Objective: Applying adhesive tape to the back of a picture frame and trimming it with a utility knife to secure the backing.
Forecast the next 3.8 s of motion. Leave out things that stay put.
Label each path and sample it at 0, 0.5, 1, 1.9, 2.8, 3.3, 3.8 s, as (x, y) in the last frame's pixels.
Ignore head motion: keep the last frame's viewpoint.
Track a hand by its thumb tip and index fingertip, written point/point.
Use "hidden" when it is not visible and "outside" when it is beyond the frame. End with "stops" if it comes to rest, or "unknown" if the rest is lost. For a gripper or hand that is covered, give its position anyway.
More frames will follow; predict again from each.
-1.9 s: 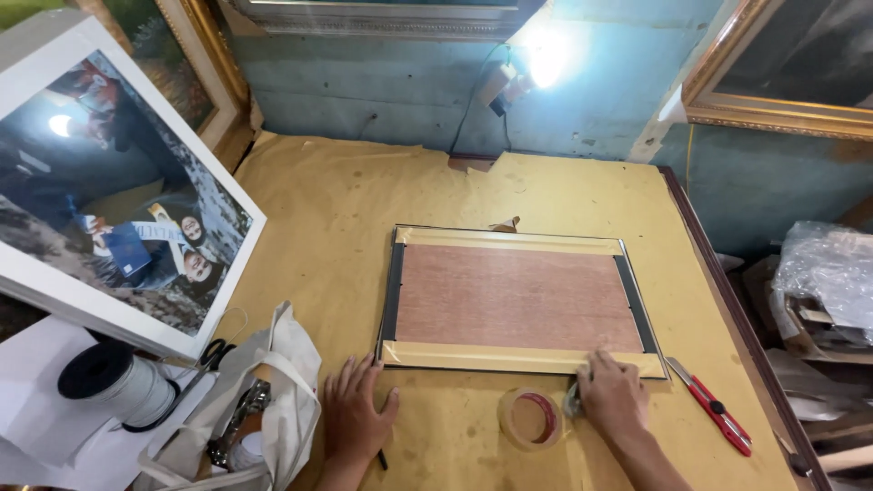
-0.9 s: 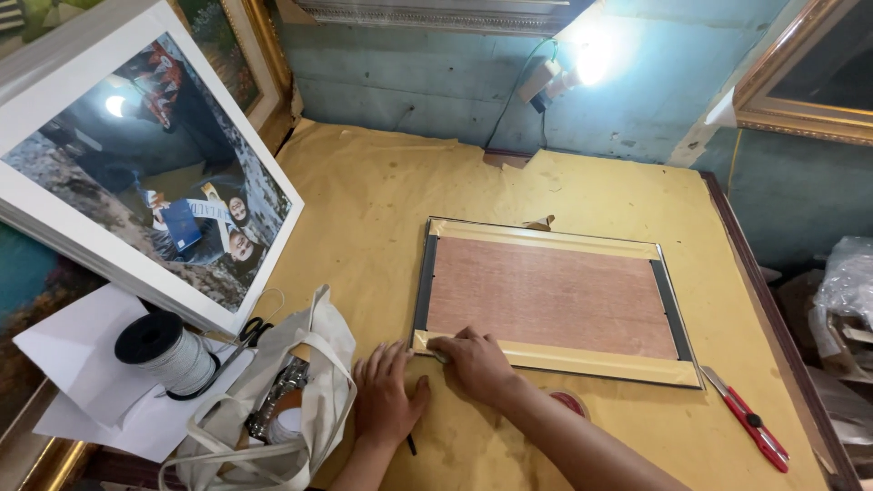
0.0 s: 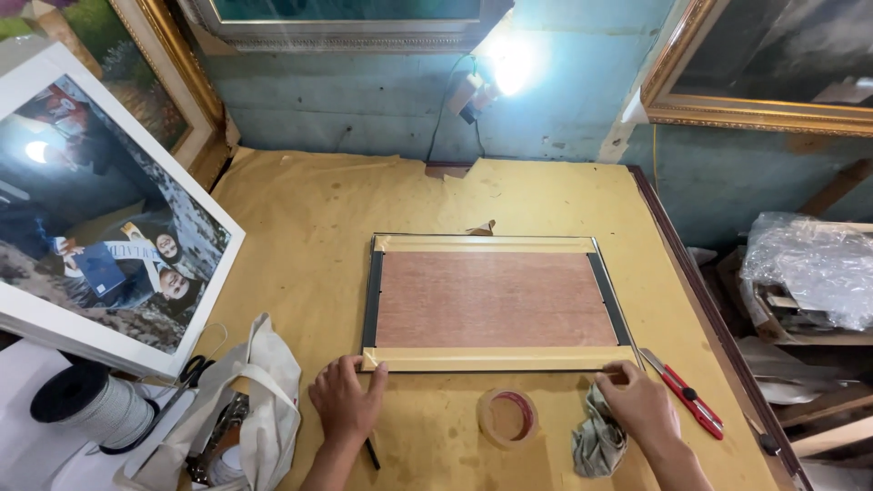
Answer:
black picture frame with plywood backing: (494, 300) (490, 303) (488, 303) (490, 292) (533, 268) (496, 260) (494, 263)
left hand: (381, 369)/(361, 366) (390, 365)/(355, 339) (384, 349)/(353, 334) (446, 347)/(434, 357) (467, 284)/(465, 298) (422, 337)/(430, 337) (409, 367)/(406, 364)
right hand: (596, 376)/(602, 376) (588, 335)/(613, 321) (610, 312)/(623, 323) (620, 305)/(612, 305) (565, 335)/(587, 359) (504, 338)/(492, 360) (520, 341)/(512, 336)

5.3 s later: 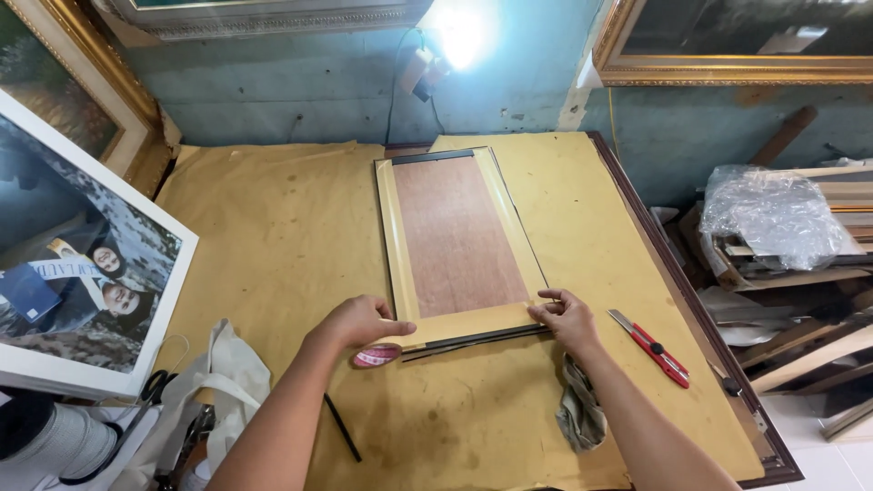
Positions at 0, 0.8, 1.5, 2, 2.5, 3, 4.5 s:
grey cloth rag: (578, 409) (578, 409) (578, 409) (578, 409) (578, 409) (578, 409) (535, 363)
right hand: (528, 310)/(538, 295) (531, 316)/(540, 298) (531, 317)/(541, 299) (531, 319)/(540, 300) (535, 319)/(542, 301) (548, 337)/(555, 326) (535, 335)/(533, 315)

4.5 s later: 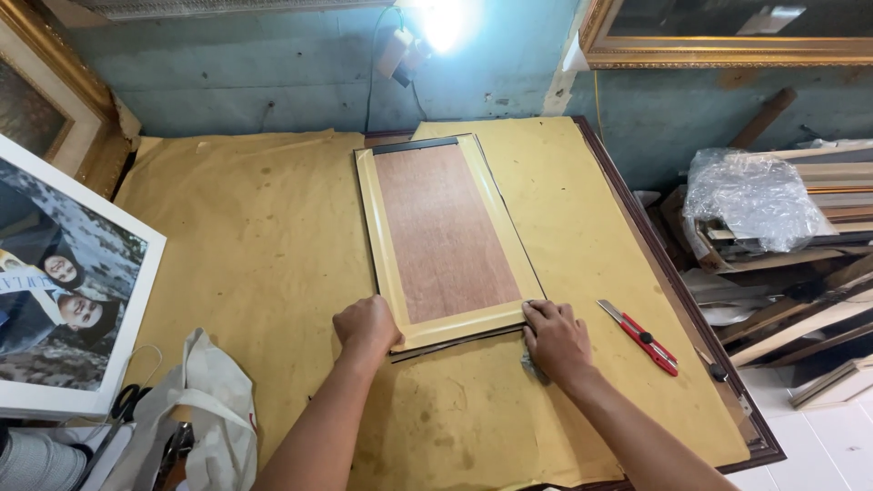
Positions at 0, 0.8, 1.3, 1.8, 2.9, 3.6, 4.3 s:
grey cloth rag: (532, 366) (414, 327) (532, 302) (419, 324) (483, 312) (404, 325) (519, 365)
left hand: (400, 345)/(379, 326) (383, 323)/(381, 322) (384, 330)/(380, 326) (380, 322)/(382, 322) (374, 320)/(376, 323) (375, 312)/(380, 314) (376, 314)/(381, 314)
right hand: (526, 330)/(524, 308) (417, 360)/(404, 333) (536, 332)/(526, 303) (423, 358)/(410, 330) (477, 342)/(474, 329) (407, 357)/(399, 326) (471, 354)/(459, 318)

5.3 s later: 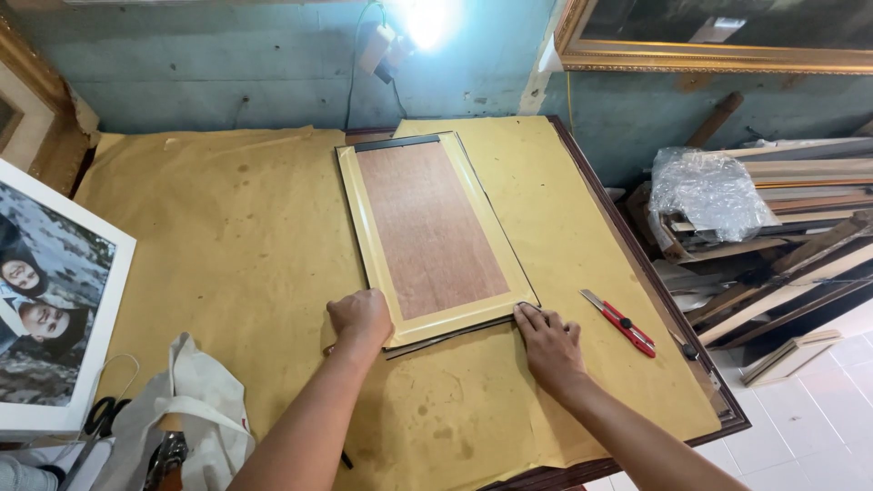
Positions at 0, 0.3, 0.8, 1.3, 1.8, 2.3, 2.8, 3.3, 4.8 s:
grey cloth rag: (520, 310) (529, 315) (503, 305) (402, 325) (441, 326) (561, 331) (574, 356) stops
red utility knife: (622, 323) (622, 323) (622, 323) (622, 323) (622, 323) (622, 323) (614, 316) (623, 318) (413, 341)
left hand: (370, 315)/(372, 315) (371, 316)/(374, 318) (373, 316)/(374, 316) (376, 312)/(373, 310) (378, 320)/(372, 313) (385, 327)/(372, 315) (385, 327)/(374, 318) (391, 327)/(373, 318) (371, 314)/(371, 315)
right hand: (538, 338)/(515, 312) (541, 348)/(523, 318) (513, 327)/(496, 304) (410, 351)/(399, 331) (457, 355)/(437, 327) (563, 354)/(554, 331) (592, 316)/(591, 314) (625, 331)/(635, 318) (408, 356)/(422, 361)

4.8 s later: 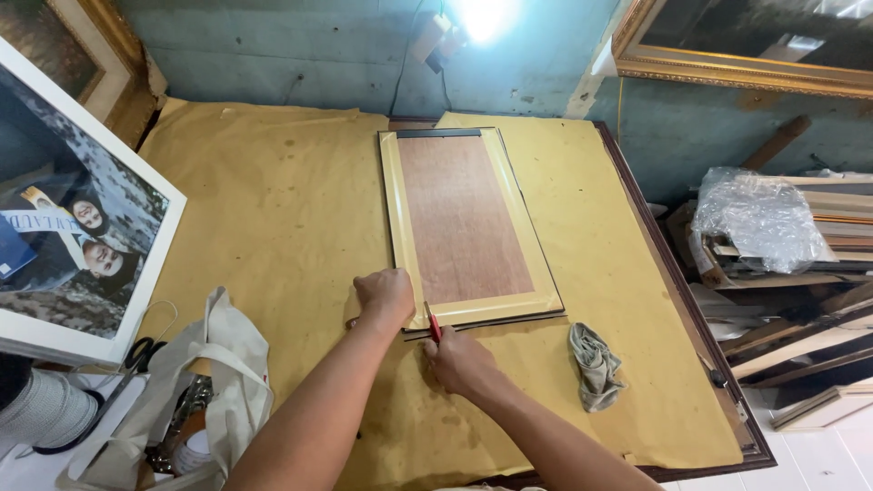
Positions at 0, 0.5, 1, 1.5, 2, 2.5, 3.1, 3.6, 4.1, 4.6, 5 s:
roll of tan adhesive tape: (352, 316) (352, 316) (357, 312) (352, 319) (357, 331) (362, 343) (345, 357) (353, 373) stops
red utility knife: (435, 329) (436, 327) (437, 343) (454, 347) (476, 301) (477, 304) (471, 372) (480, 365) stops
left hand: (398, 296)/(398, 298) (398, 292)/(398, 292) (400, 286)/(401, 288) (395, 296)/(399, 298) (421, 314)/(405, 291) (406, 357)/(395, 336) (379, 362)/(385, 346) (442, 373)/(443, 360) (459, 389)/(461, 360) stops
right hand: (430, 341)/(443, 349) (430, 351)/(443, 355) (439, 391)/(445, 382) (453, 371)/(466, 371) (466, 324)/(478, 316) (472, 317)/(478, 317) (486, 381)/(474, 372) (499, 376)/(486, 358) (503, 373)/(504, 368) (496, 370)/(501, 363) (492, 367)/(496, 362)

